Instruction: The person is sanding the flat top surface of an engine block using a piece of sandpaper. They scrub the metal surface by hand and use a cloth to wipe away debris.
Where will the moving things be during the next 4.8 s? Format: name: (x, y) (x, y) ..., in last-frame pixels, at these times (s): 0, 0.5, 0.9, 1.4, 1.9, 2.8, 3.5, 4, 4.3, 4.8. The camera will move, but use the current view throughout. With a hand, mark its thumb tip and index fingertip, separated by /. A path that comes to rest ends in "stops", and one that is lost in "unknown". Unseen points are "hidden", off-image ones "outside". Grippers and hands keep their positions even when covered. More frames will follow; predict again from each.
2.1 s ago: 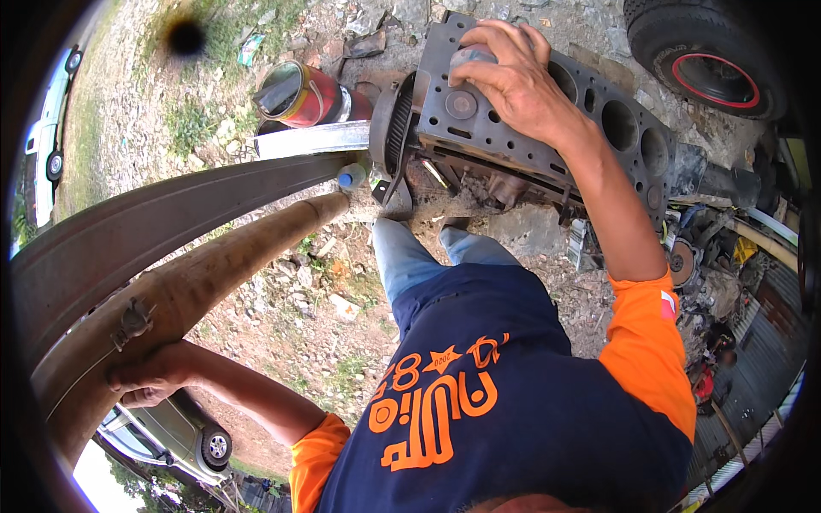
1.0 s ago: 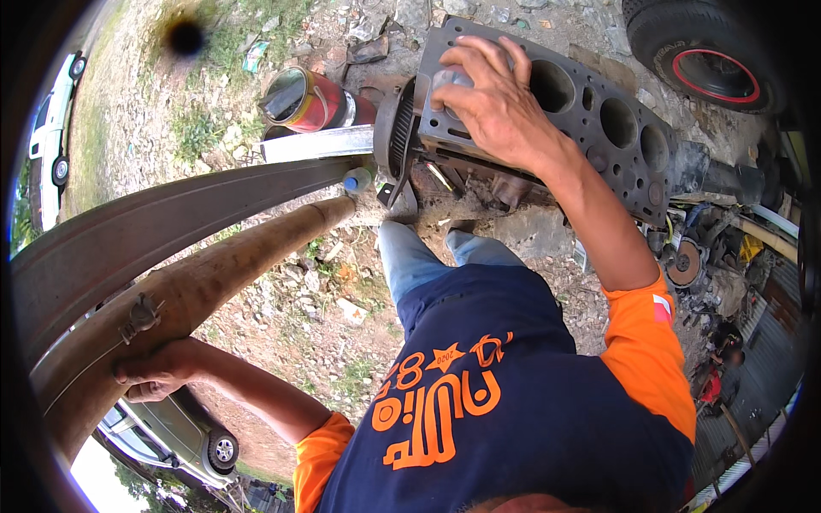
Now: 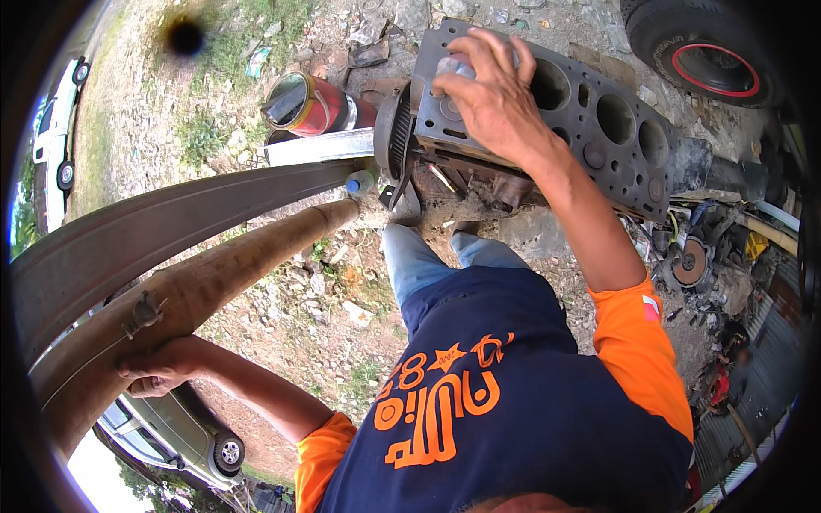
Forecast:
gray sandpaper block: (458, 68) (447, 89) (451, 80) (450, 80) (460, 65) (464, 68) (459, 78) (448, 94) (458, 70) (461, 63)
left hand: (116, 365)/(132, 358) (116, 365)/(121, 354) stops

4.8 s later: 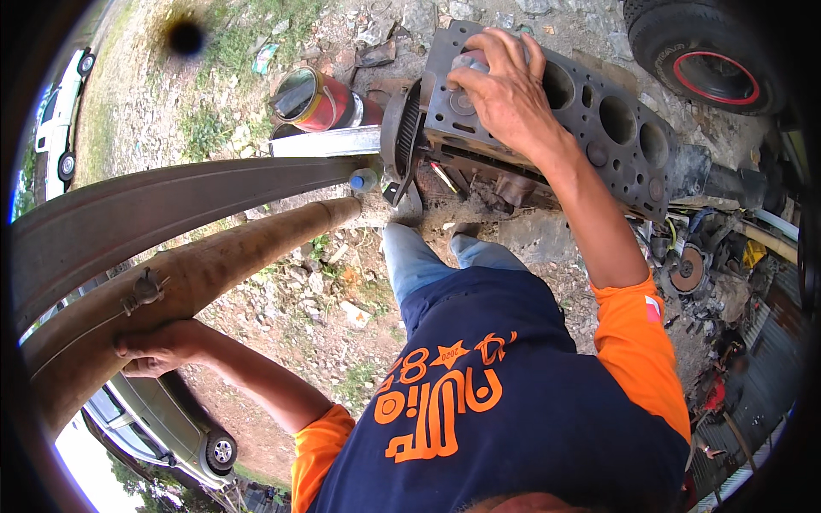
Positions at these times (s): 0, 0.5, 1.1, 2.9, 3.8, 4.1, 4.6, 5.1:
gray sandpaper block: (473, 64) (467, 79) (488, 76) (464, 93) (449, 100) (464, 75) stops
right hand: (467, 92)/(453, 91) (467, 95)/(454, 95) (479, 103)/(466, 98) (470, 92)/(453, 89) (455, 106)/(439, 106) (456, 105)/(440, 104) (458, 108)/(440, 107) (459, 96)/(441, 98)

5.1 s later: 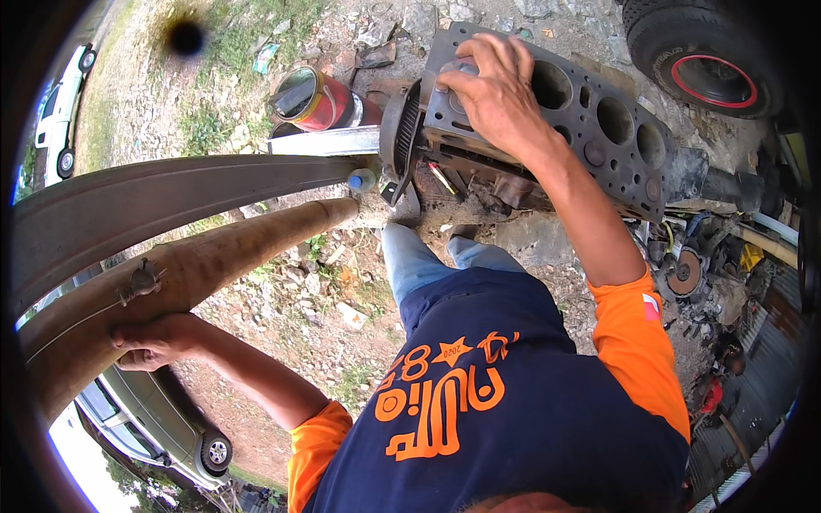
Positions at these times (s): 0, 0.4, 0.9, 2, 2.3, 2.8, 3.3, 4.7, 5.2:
gray sandpaper block: (462, 69) (446, 91) (447, 92) (466, 85) (459, 110) (456, 112) (461, 99) (468, 108) (479, 102)
right hand: (457, 95)/(439, 97) (451, 103)/(430, 100) (453, 106)/(432, 102) (468, 104)/(449, 98) (468, 111)/(446, 109) (466, 110)/(444, 109) (464, 113)/(445, 113) (475, 115)/(453, 112) (479, 129)/(459, 126)

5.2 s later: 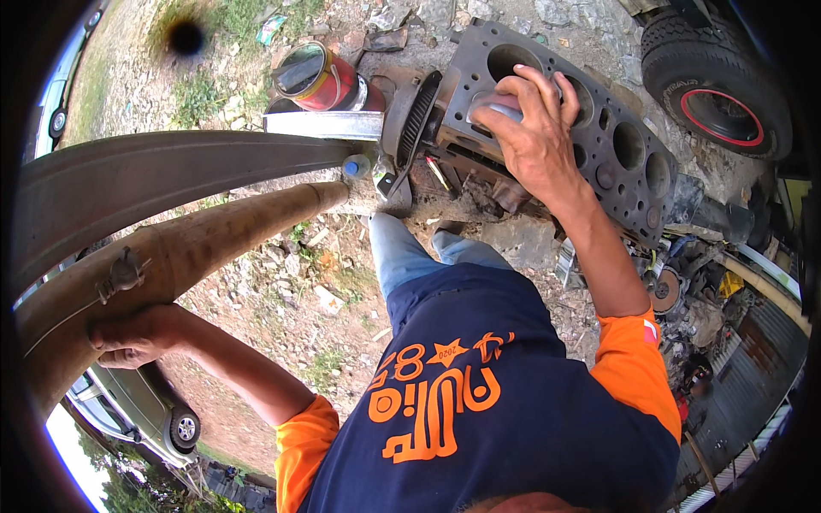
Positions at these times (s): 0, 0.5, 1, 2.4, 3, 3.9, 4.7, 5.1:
gray sandpaper block: (499, 108) (490, 119) (491, 126) (467, 107) (483, 79) (501, 49) (486, 70) (495, 46)
right hand: (494, 135)/(475, 130) (492, 133)/(470, 127) (488, 139)/(472, 130) (479, 117)/(452, 112) (487, 95)/(463, 90) (498, 68)/(477, 61) (493, 72)/(471, 70) (497, 57)/(476, 57)

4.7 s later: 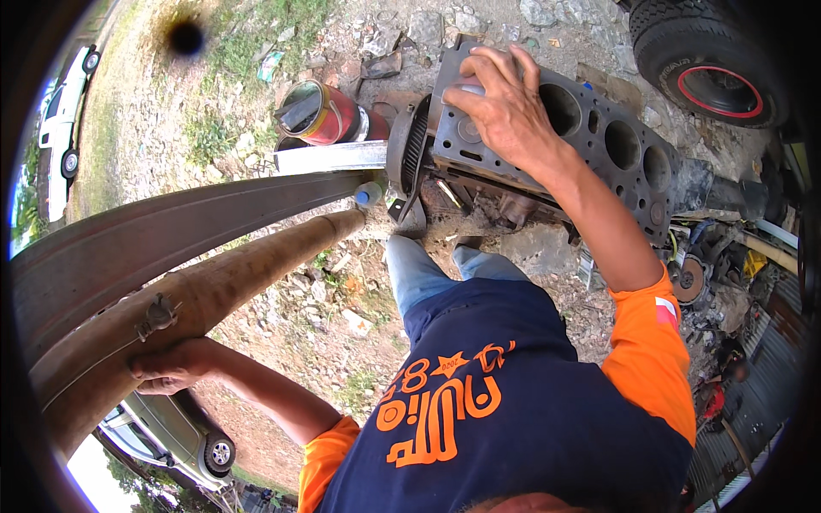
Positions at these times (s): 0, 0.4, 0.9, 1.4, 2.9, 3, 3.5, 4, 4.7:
gray sandpaper block: (468, 88) (474, 63) (472, 72) (469, 83) (482, 57) (473, 83) (474, 75) (472, 62) (469, 65)

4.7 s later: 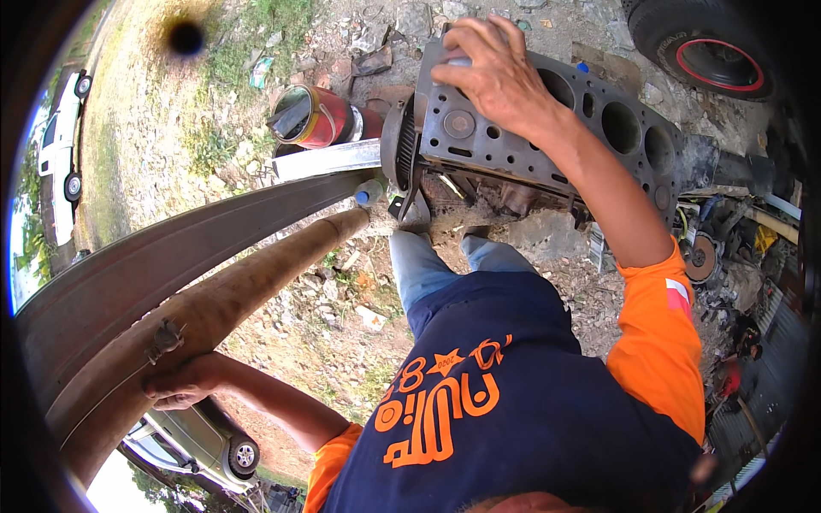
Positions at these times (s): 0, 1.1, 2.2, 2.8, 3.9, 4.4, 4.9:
gray sandpaper block: (455, 62) (452, 101) (455, 86) (460, 55) (455, 64) (460, 55) (460, 65)

